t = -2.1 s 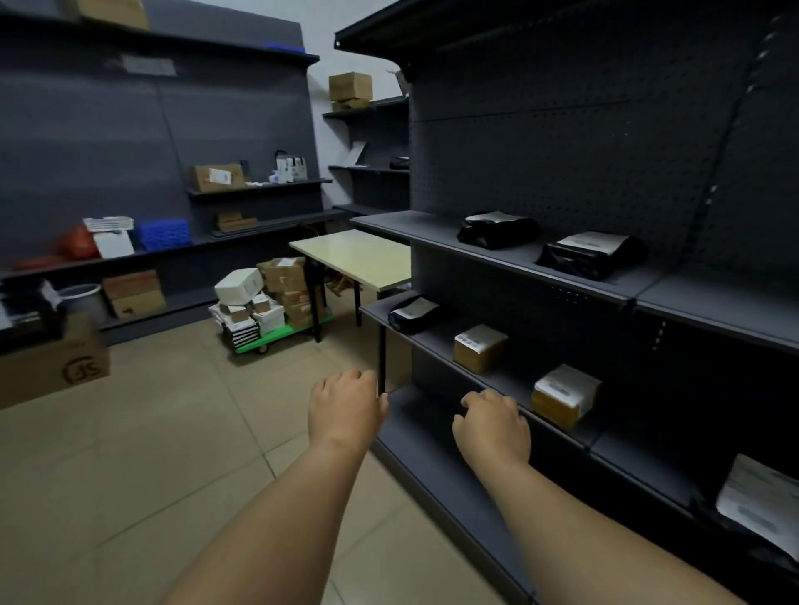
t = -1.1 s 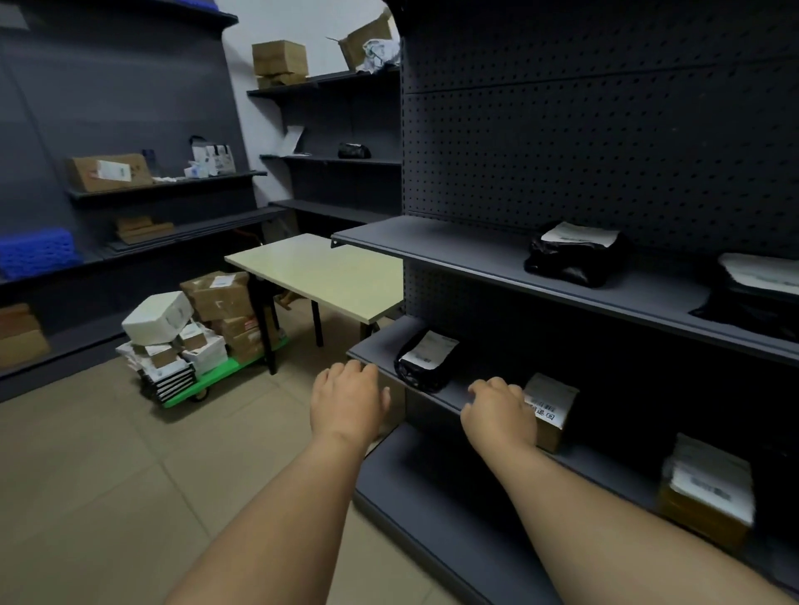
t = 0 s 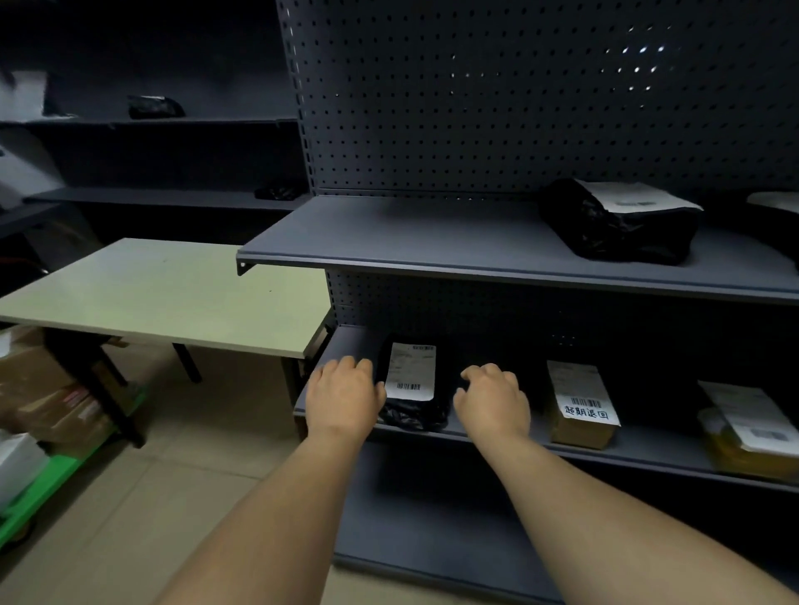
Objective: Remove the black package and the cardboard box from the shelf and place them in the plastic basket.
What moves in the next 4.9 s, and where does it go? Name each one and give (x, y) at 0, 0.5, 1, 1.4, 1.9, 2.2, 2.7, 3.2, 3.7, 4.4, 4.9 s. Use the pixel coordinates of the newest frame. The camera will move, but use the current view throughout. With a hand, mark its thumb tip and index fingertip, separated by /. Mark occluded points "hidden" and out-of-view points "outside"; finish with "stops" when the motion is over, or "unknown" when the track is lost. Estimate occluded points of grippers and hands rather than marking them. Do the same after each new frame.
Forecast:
left hand: (381, 373)/(367, 365) (369, 352)/(359, 346) (365, 359)/(357, 358) (378, 366)/(371, 380) (383, 359)/(384, 374) (391, 362)/(392, 371) (382, 375)/(382, 370) (375, 386)/(374, 376) (381, 376)/(382, 371) (393, 378)/(390, 380) (394, 372)/(383, 368)
right hand: (465, 381)/(464, 365) (443, 367)/(446, 354) (433, 374)/(444, 366) (442, 380)/(447, 389) (434, 368)/(434, 381) (429, 371)/(431, 380) (429, 386)/(438, 381) (426, 404)/(430, 392) (432, 394)/(438, 386) (429, 387)/(444, 384) (442, 375)/(456, 373)

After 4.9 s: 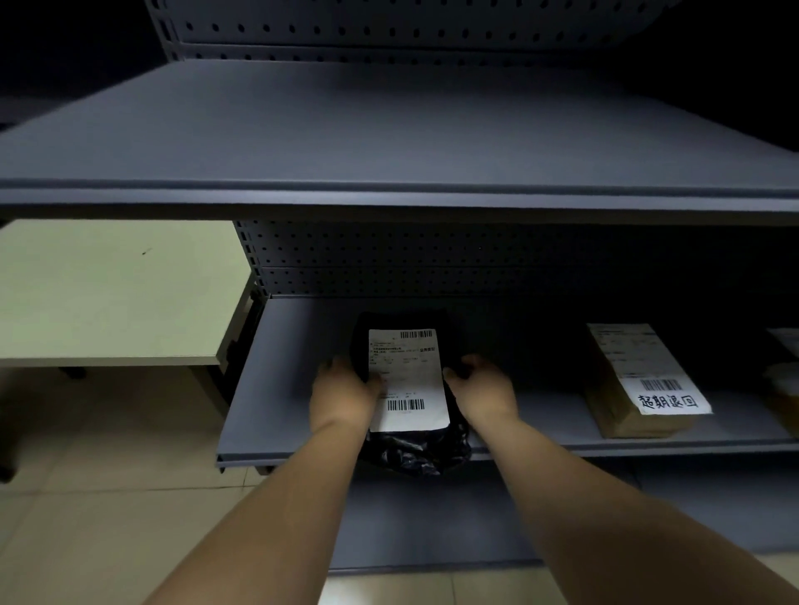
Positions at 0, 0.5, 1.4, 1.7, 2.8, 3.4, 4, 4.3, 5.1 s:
small cardboard box with handwritten label: (643, 380) (643, 380) (643, 380) (643, 380) (643, 380) (661, 381) (705, 392) (740, 399) outside
left hand: (374, 372)/(354, 364) (419, 379)/(400, 366) (712, 472)/(658, 451) (733, 477)/(675, 456) (610, 365)/(599, 376) (638, 367)/(646, 379) (681, 398)/(672, 392) (714, 405)/(708, 397) outside
right hand: (447, 366)/(461, 356) (481, 383)/(485, 362) outside/(796, 436) outside (694, 367)/(680, 375) (696, 375)/(682, 375) (763, 405)/(738, 385) (797, 415)/(752, 386) outside

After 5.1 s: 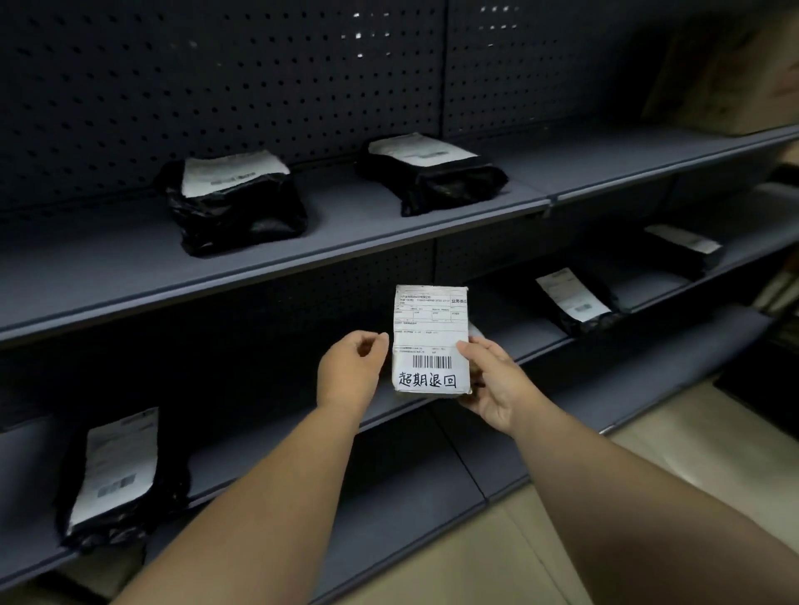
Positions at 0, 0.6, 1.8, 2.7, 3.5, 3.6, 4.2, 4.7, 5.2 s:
small cardboard box with handwritten label: (431, 341) (746, 346) outside outside outside outside outside outside outside
left hand: (381, 331)/(382, 335) (670, 309)/(651, 299) outside outside outside outside outside outside outside
right hand: (453, 346)/(455, 339) (784, 362)/(786, 360) outside outside outside outside outside outside outside

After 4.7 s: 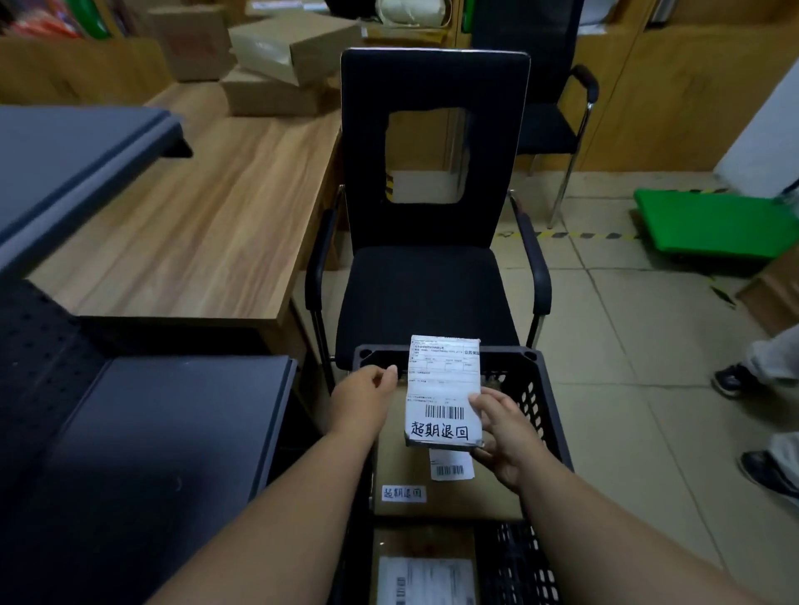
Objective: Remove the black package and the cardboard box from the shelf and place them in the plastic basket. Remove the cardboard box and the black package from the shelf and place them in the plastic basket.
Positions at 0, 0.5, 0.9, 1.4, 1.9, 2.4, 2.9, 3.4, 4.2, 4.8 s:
small cardboard box with handwritten label: (443, 392) (416, 407) (411, 413) (410, 406) (410, 404) (413, 405) (413, 405) (413, 405) hidden hidden
left hand: (391, 362)/(390, 390) (384, 397)/(392, 403) (385, 406)/(392, 412) (382, 398)/(392, 403) (382, 398)/(390, 403) (394, 375)/(386, 375) (412, 376)/(396, 374) outside unknown
right hand: (467, 400)/(469, 392) (436, 413)/(438, 407) (430, 420)/(430, 414) (428, 410)/(428, 404) (427, 407)/(429, 402) (441, 386)/(443, 371) (459, 393)/(460, 376) outside/(523, 547) unknown

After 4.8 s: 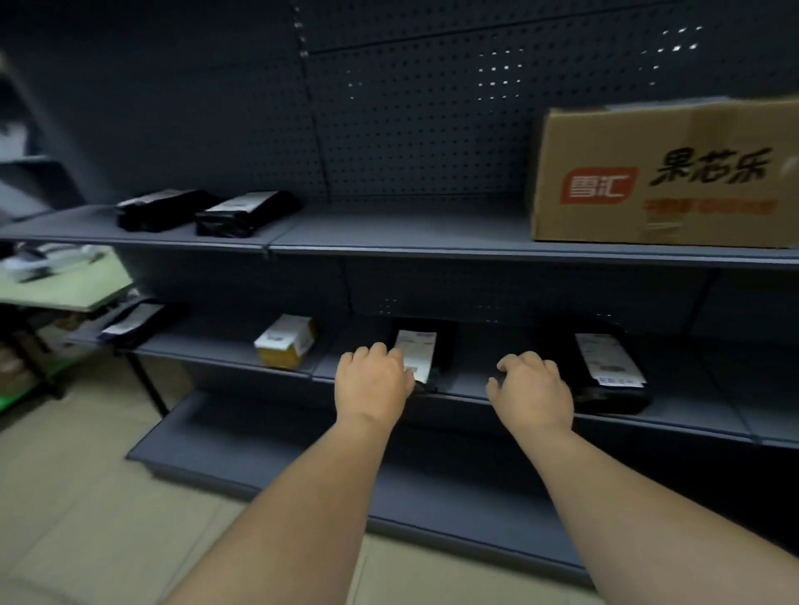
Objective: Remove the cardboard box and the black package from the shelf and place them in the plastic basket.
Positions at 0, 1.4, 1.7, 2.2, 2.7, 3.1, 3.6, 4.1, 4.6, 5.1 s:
yellow-taped cardboard box with white label: (286, 341) (286, 341) (286, 341) (286, 341) (286, 341) (289, 341) (278, 331) (255, 325) (251, 324) (267, 328)
left hand: (410, 362)/(392, 359) (122, 365)/(118, 363) (137, 356)/(134, 357) (202, 313)/(200, 316) (252, 318)/(255, 331) (263, 320)/(264, 328) (254, 316)/(257, 322) (227, 314)/(236, 312) (226, 315)/(234, 310) (247, 319)/(254, 321)
right hand: (492, 369)/(501, 355) (216, 370)/(233, 362) (217, 365)/(234, 357) (258, 327)/(273, 322) (291, 329)/(294, 338) (296, 332)/(296, 341) (284, 330)/(288, 331) (255, 324)/(268, 319) (252, 325)/(263, 317) (268, 323)/(277, 322)

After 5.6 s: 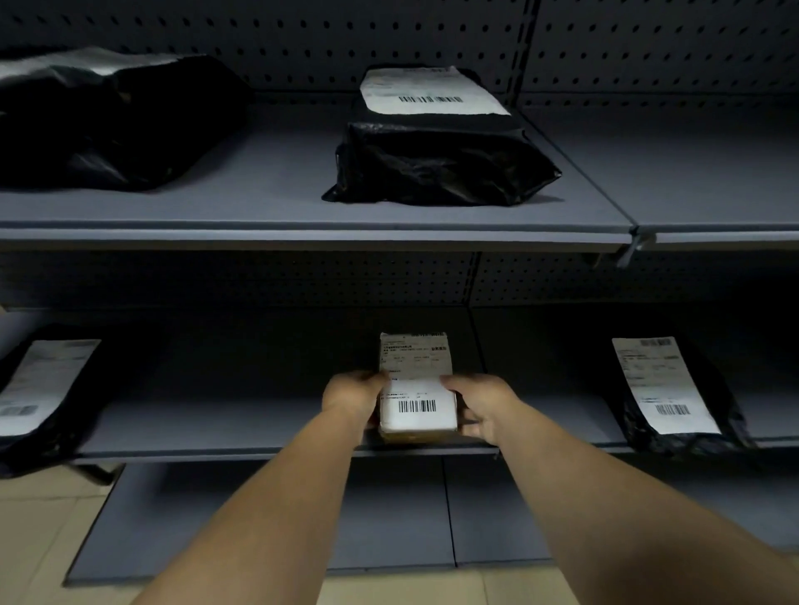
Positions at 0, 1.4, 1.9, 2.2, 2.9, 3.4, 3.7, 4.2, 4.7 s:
flat black plastic package with white label: (665, 389) (665, 389) (665, 389) (665, 389) (665, 389) (657, 386) (661, 385) (695, 387) (753, 396)
left hand: (388, 375)/(386, 378) (632, 398)/(592, 388) outside/(754, 432) (770, 428)/(721, 422) (652, 386)/(620, 386) (613, 371)/(629, 391) (620, 366)/(637, 390) (664, 373)/(638, 377) (706, 390)/(700, 390)
right hand: (437, 383)/(440, 383) (713, 405)/(709, 381) outside outside (742, 393)/(736, 376) (688, 374)/(675, 388) (680, 378)/(671, 392) (721, 388)/(721, 386) (785, 399)/(795, 391)

